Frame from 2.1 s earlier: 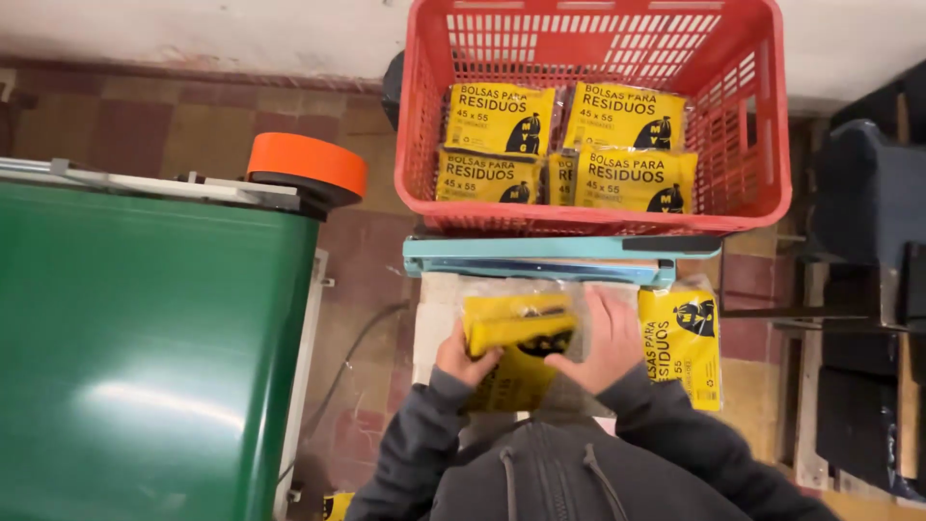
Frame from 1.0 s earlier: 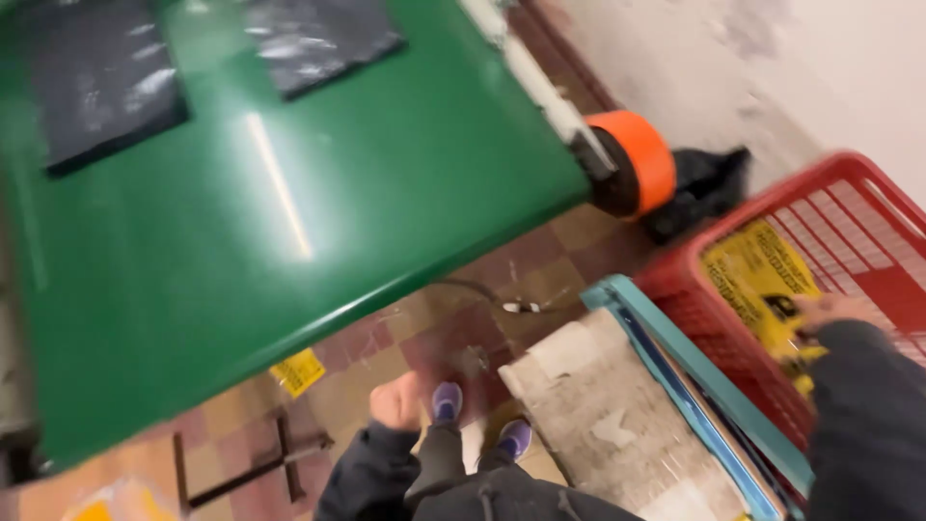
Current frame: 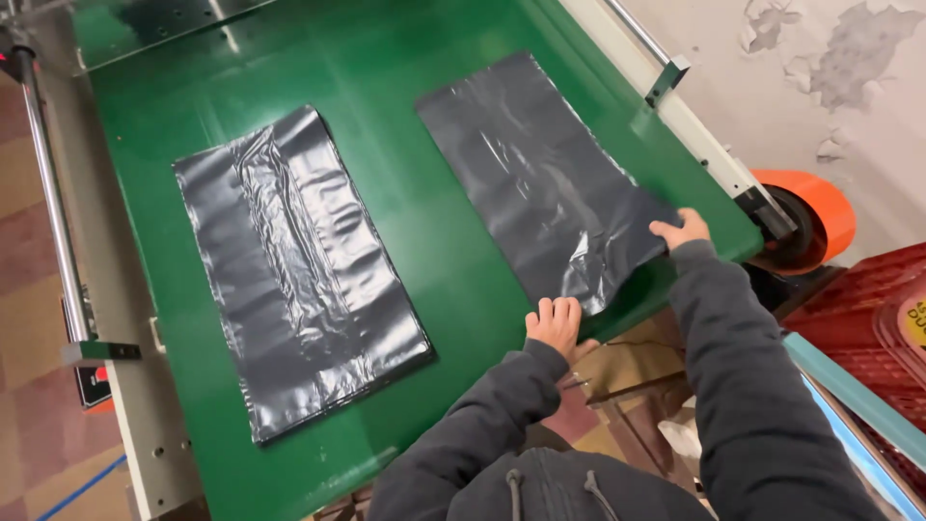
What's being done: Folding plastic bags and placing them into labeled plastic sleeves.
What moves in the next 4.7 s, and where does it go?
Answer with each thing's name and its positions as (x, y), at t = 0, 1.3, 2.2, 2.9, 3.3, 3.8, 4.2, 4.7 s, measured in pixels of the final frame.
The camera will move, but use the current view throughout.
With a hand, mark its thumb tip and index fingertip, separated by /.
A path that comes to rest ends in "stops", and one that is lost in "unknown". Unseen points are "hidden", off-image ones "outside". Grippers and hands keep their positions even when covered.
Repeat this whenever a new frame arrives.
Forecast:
stack of black plastic bags: (543, 188) (530, 153) (562, 205) (604, 272) (631, 284) (624, 264) stops
stack of black plastic bags: (299, 271) (299, 271) (299, 271) (299, 271) (299, 271) (353, 267) (430, 294) (434, 284)
left hand: (585, 334)/(571, 300) (469, 207)/(460, 211) (564, 228)/(544, 187) (569, 296)/(572, 299) (586, 281)/(564, 276) (464, 401)/(425, 366) (401, 446)/(398, 431) (348, 331)/(339, 329)
right hand: (654, 225)/(673, 210) (531, 104)/(527, 90) (530, 208)/(531, 174) (626, 332)/(624, 329) (678, 304)/(702, 292) (466, 328)/(471, 351) (550, 357)/(574, 366) (441, 190)/(440, 166)

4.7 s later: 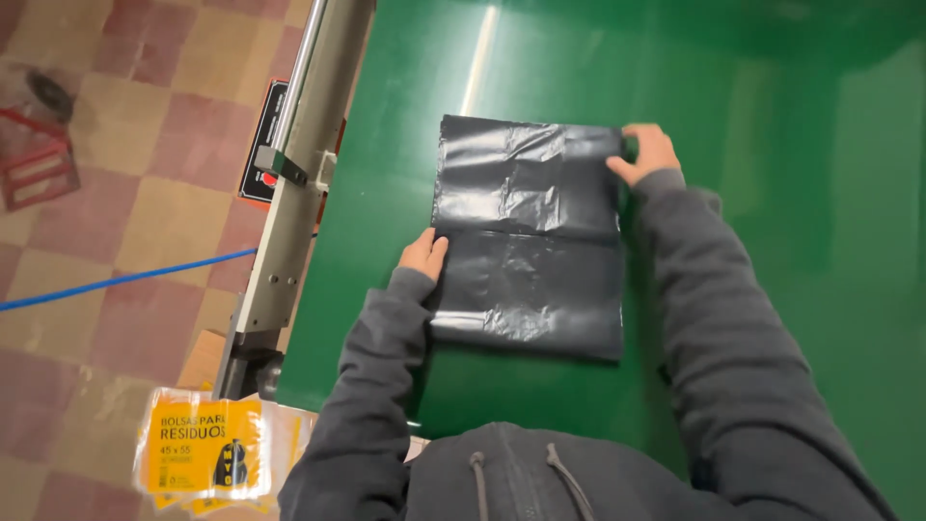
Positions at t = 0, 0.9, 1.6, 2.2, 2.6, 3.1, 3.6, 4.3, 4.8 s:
stack of black plastic bags: (530, 236) (533, 284) (573, 300) (590, 299) (567, 281) (582, 273) (581, 355) (491, 367) (488, 378)
yellow labeled plastic sleeve: (205, 443) (205, 443) (205, 443) (205, 443) (197, 450) (222, 421) (412, 261) (437, 245) (438, 281)
left hand: (443, 238)/(435, 231) (435, 234)/(433, 234) (537, 282)/(537, 309) (521, 313)/(505, 301) (269, 437)/(264, 437) (260, 425)/(262, 424) (447, 306)/(446, 302) (487, 310)/(481, 289) (406, 359)/(389, 358)
right hand: (611, 160)/(627, 134) (603, 324)/(586, 299) (581, 363)/(573, 350) (572, 306)/(586, 264) (546, 288)/(556, 269) (553, 297)/(559, 279) (594, 359)/(586, 333) (506, 374)/(509, 353) (504, 329)/(507, 318)

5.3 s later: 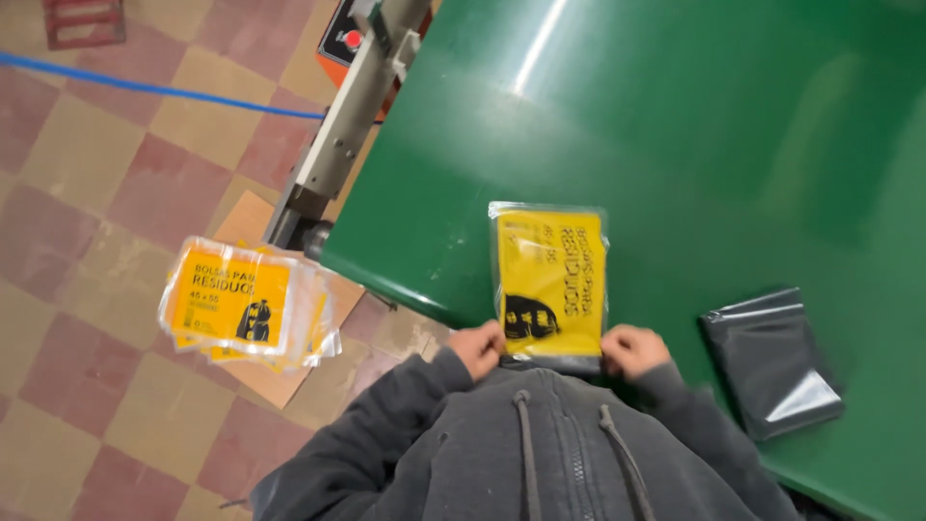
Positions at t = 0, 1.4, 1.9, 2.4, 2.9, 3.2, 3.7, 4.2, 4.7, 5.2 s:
stack of black plastic bags: (771, 362) (771, 362) (734, 297) (737, 334) (690, 310) (648, 288) (621, 289) (604, 361) hidden hidden
yellow labeled plastic sleeve: (550, 284) (473, 183) stops
yellow labeled plastic sleeve: (231, 297) (239, 275) (617, 164) (679, 163) (676, 164) (681, 165) (666, 179) (641, 294) (582, 201) (490, 184)
left hand: (496, 344)/(495, 341) (280, 287)/(278, 283) (631, 231)/(629, 227) (674, 239)/(672, 233) (671, 236)/(672, 226) (670, 241)/(685, 227) (587, 218)/(578, 208) (563, 319)/(562, 311) (478, 208)/(472, 197) (499, 207)/(488, 178)

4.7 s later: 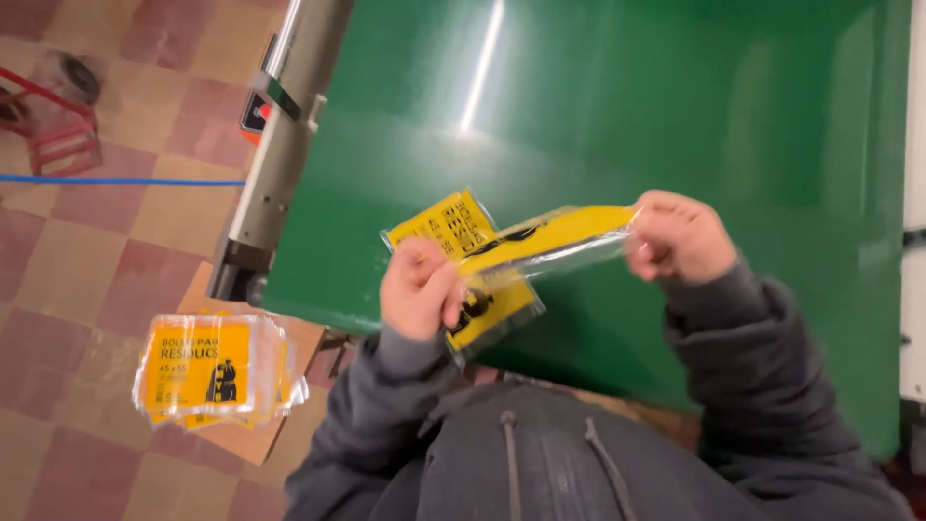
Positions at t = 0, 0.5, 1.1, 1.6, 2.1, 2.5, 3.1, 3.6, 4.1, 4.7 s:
yellow labeled plastic sleeve: (456, 239) (456, 239) (511, 291) (627, 369) outside outside outside outside outside outside
yellow labeled plastic sleeve: (547, 240) (464, 233) (487, 216) (648, 374) outside outside outside outside outside outside
left hand: (455, 269)/(447, 261) (480, 252)/(462, 228) (531, 252)/(490, 191) (611, 378)/(655, 316) outside outside outside outside outside outside
right hand: (643, 223)/(645, 236) (549, 269)/(552, 272) (556, 264)/(557, 267) (663, 415)/(672, 407) outside outside outside outside outside outside

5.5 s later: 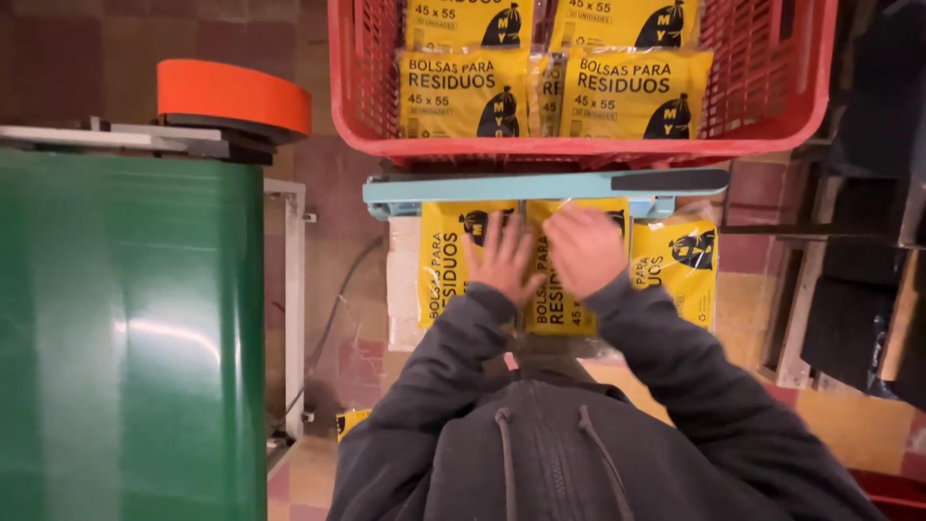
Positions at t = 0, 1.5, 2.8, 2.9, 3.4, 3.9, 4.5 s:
yellow labeled plastic sleeve: (576, 272) (576, 272) (576, 272) (576, 272) (576, 272) (590, 262) (466, 310)
yellow labeled plastic sleeve: (467, 263) (467, 263) (467, 263) (467, 263) (481, 260) (480, 266) (438, 366)
left hand: (542, 272)/(524, 222) (600, 337)/(604, 289) (527, 281)/(504, 237) (519, 276)/(495, 237) (470, 241)/(417, 215) (463, 248)/(439, 234) (429, 351)/(407, 308)
right hand: (553, 249)/(552, 213) (579, 201)/(582, 186) (586, 189)/(593, 172) (585, 189)/(592, 172) (636, 197)/(622, 208) (621, 257)/(628, 249) (463, 373)/(467, 279)

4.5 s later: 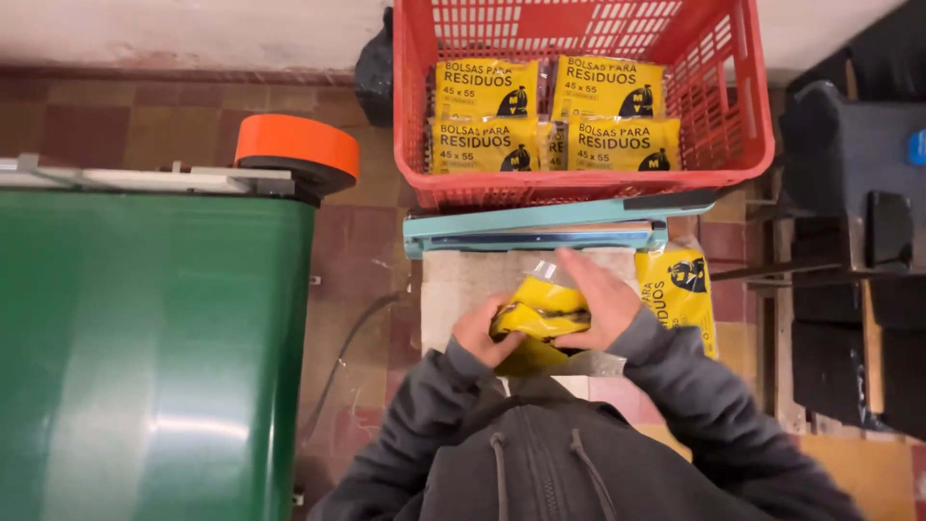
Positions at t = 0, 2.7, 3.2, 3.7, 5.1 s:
left hand: (520, 331)/(503, 293) outside outside outside outside

